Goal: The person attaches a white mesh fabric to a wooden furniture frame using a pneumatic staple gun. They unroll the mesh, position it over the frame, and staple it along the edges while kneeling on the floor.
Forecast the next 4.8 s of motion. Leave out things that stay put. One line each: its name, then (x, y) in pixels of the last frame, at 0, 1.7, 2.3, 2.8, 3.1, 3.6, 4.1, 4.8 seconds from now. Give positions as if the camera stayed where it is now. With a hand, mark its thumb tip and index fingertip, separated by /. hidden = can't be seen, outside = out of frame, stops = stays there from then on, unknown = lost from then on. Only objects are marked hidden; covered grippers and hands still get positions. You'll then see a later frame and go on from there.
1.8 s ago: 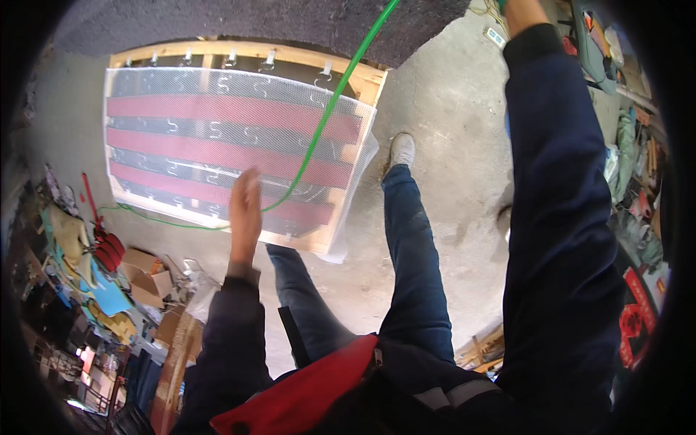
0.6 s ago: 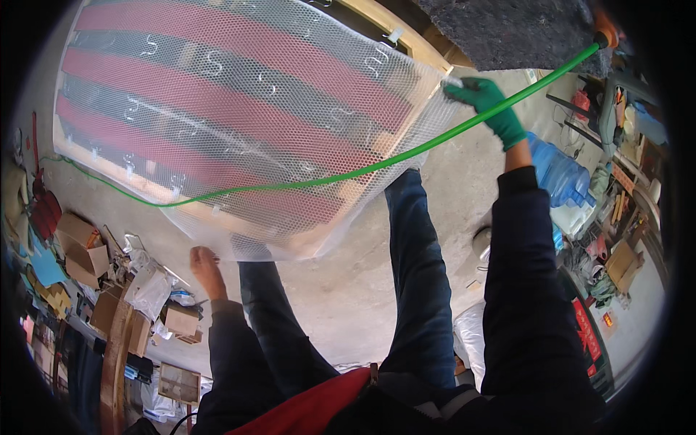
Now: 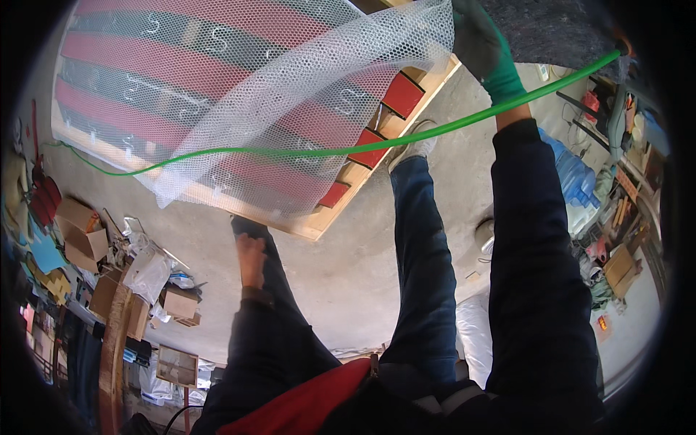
white mesh fabric: (239, 98) (230, 65) (253, 69) (257, 59) (229, 86) (226, 113) (228, 106) (256, 104)
green air hose: (337, 151) (337, 151) (337, 151) (337, 151) (337, 151) (259, 220) (368, 181) (368, 181)
left hand: (254, 234)/(244, 230) (200, 1)/(181, 1) outside (177, 103)/(178, 91) (172, 167)/(164, 146) (195, 197)/(188, 217) (121, 161)/(130, 166) (103, 155)/(104, 155)
right hand: (464, 21)/(444, 5) (472, 152)/(465, 149) (454, 99)/(450, 99) (429, 91)/(442, 88) (405, 148)/(406, 145) (306, 223)/(324, 232) (318, 232)/(334, 236) (310, 240)/(328, 246)

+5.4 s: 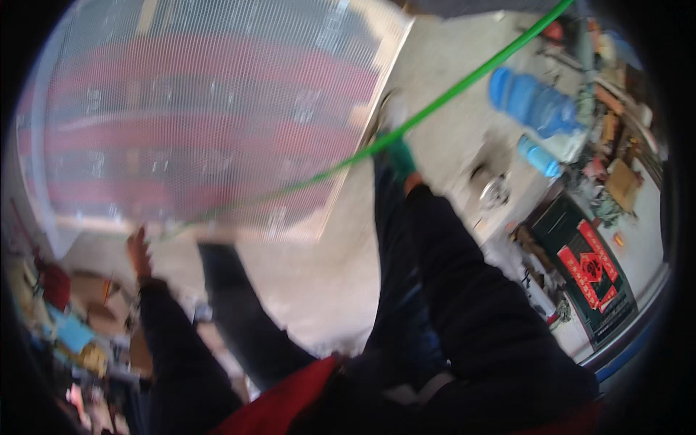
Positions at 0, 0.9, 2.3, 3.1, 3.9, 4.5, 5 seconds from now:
white mesh fabric: (196, 114) (205, 115) (202, 116) (187, 103) (188, 114) stops
orange pneumatic staple gun: hidden hidden hidden hidden hidden (473, 87) (429, 55)
green air hose: (348, 162) (348, 162) (348, 162) (348, 162) (316, 279) (301, 302) (291, 284)
left hand: (137, 230)/(136, 230) (156, 237)/(160, 240) (151, 242)/(153, 243) (174, 209)/(174, 206) (248, 285)/(245, 300) (255, 295)/(242, 292) (266, 287)/(253, 287)
right hand: (375, 137)/(377, 142) (315, 233)/(331, 225) (316, 233)/(329, 235) (598, 49)/(588, 36) (606, 50)/(589, 33) (466, 93)/(459, 86) (415, 52)/(415, 51)

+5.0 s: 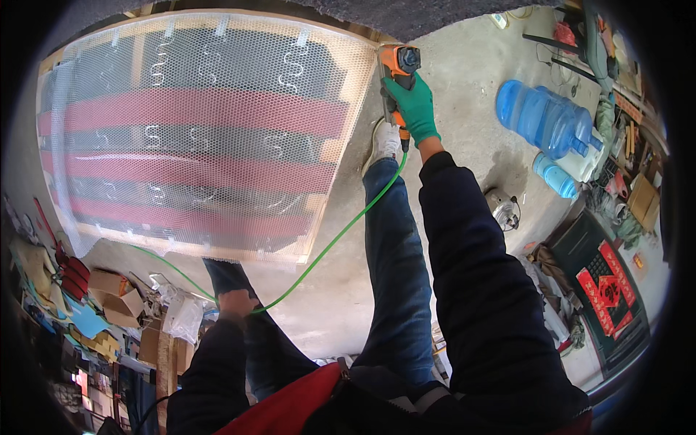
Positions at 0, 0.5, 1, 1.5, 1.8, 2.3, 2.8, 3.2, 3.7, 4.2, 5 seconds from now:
white mesh fabric: (196, 141) (196, 141) (196, 141) (196, 141) (196, 141) (196, 141) (199, 159) (198, 156) (187, 108) stops
orange pneumatic staple gun: (398, 83) (399, 79) (394, 85) (414, 114) (411, 160) (336, 284) (327, 278) (314, 270) (333, 288) (353, 406) (229, 377)
green air hose: (277, 301) (281, 299) (283, 305) (276, 304) (254, 318) (229, 331) stops
left hand: (256, 301)/(246, 300) (256, 300)/(248, 300) (257, 304)/(249, 302) (254, 297)/(245, 294) (262, 285)/(256, 282) (275, 289)/(272, 287) (295, 257)/(296, 254) (295, 258)/(296, 258) (256, 301)/(254, 297) (150, 329)/(152, 324) (94, 319)/(95, 316)
right hand: (385, 80)/(388, 78) (384, 78)/(387, 80) (380, 84)/(383, 87) (404, 108)/(402, 113) (402, 158)/(397, 150) (322, 291)/(325, 287) (315, 285)/(317, 284) (303, 281)/(305, 280) (323, 292)/(321, 289) (324, 409)/(324, 398) (212, 377)/(217, 375)

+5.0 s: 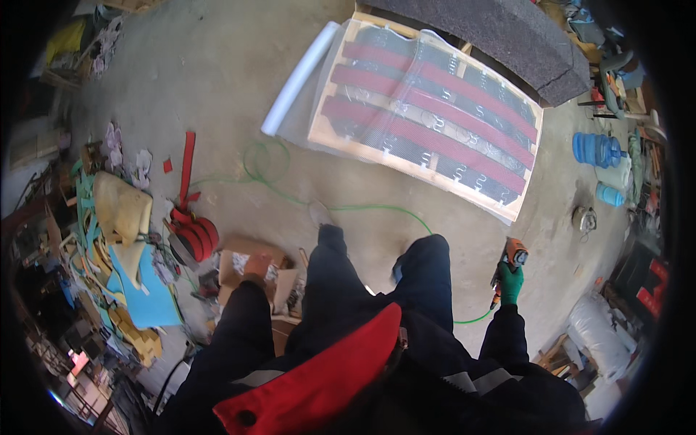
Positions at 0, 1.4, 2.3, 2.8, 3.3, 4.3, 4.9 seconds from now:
white mesh fabric: (424, 114) (397, 126) (378, 108) (372, 107) (397, 114) (404, 96) (404, 86)
orange pneumatic staple gun: (511, 264) (268, 202) (302, 177) (335, 172) (330, 174) (342, 158) (362, 38)
left hand: (270, 260)/(271, 258) (354, 31)/(358, 24) (332, 17)/(334, 14) (349, 15)/(343, 15) (344, 16)/(339, 16) (342, 19)/(340, 19) (350, 23)/(349, 26)
right hand: (503, 263)/(504, 263) (263, 195)/(263, 199) (299, 168)/(298, 175) (337, 164)/(334, 170) (327, 163)/(328, 169) (343, 155)/(341, 159) (357, 35)/(356, 41)

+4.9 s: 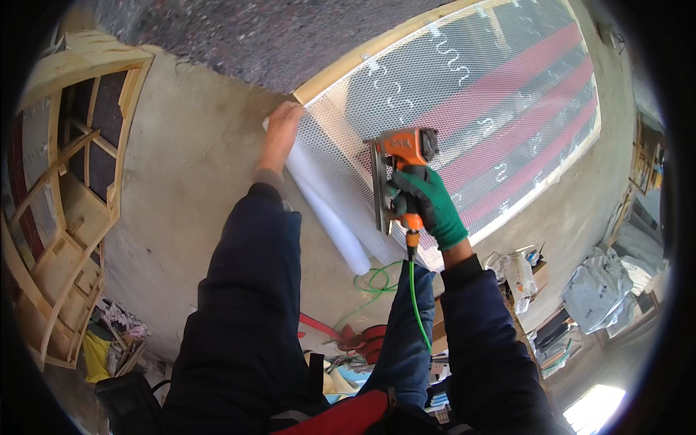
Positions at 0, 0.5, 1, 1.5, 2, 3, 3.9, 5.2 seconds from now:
white mesh fabric: (468, 125) (457, 130) (467, 129) (457, 173) (448, 169) (425, 135) (484, 80) (484, 80)
orange pneumatic staple gun: (402, 165) (331, 115) (398, 167) (494, 297) (461, 301) (434, 274) (541, 361) hidden
left hand: (301, 109)/(304, 113) (304, 104)/(303, 107) (297, 118)/(288, 114) (417, 280)/(408, 280) (420, 263)/(411, 271) (405, 272)/(399, 271) (441, 327)/(424, 323) (563, 264)/(554, 263)
right hand: (399, 177)/(397, 176) (315, 125)/(321, 127) (386, 178)/(389, 174) (488, 302)/(486, 299) (460, 312)/(460, 304) (431, 287)/(435, 276) (536, 366)/(533, 366) unknown

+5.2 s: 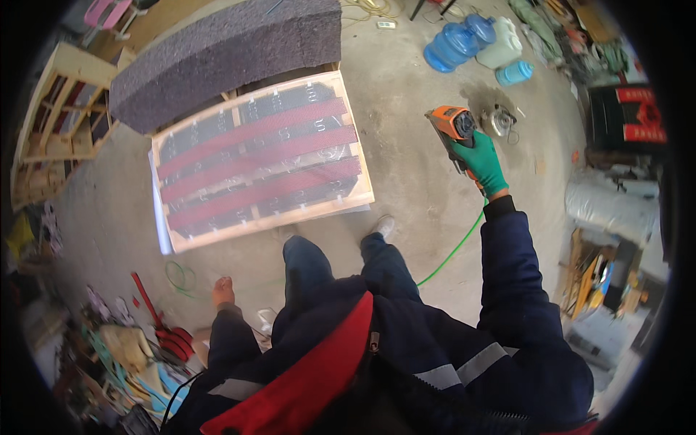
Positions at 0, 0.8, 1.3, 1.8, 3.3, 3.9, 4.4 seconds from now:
white mesh fabric: (259, 158) (278, 175) (294, 178) (306, 174) (309, 158) (317, 155) (322, 164)
orange pneumatic staple gun: (456, 133) (375, 81) (384, 99) (368, 119) (352, 85) (360, 108) (372, 125)
left hand: (228, 276)/(226, 276) (363, 147)/(359, 146) (354, 137)/(352, 136) (363, 141)/(354, 135) (370, 116)/(356, 108) (372, 130)/(367, 126) (385, 183)/(367, 177)
right hand: (451, 143)/(453, 144) (381, 89)/(384, 89) (386, 104)/(387, 104) (372, 123)/(372, 123) (354, 89)/(355, 89) (363, 113)/(365, 113) (375, 130)/(376, 130)

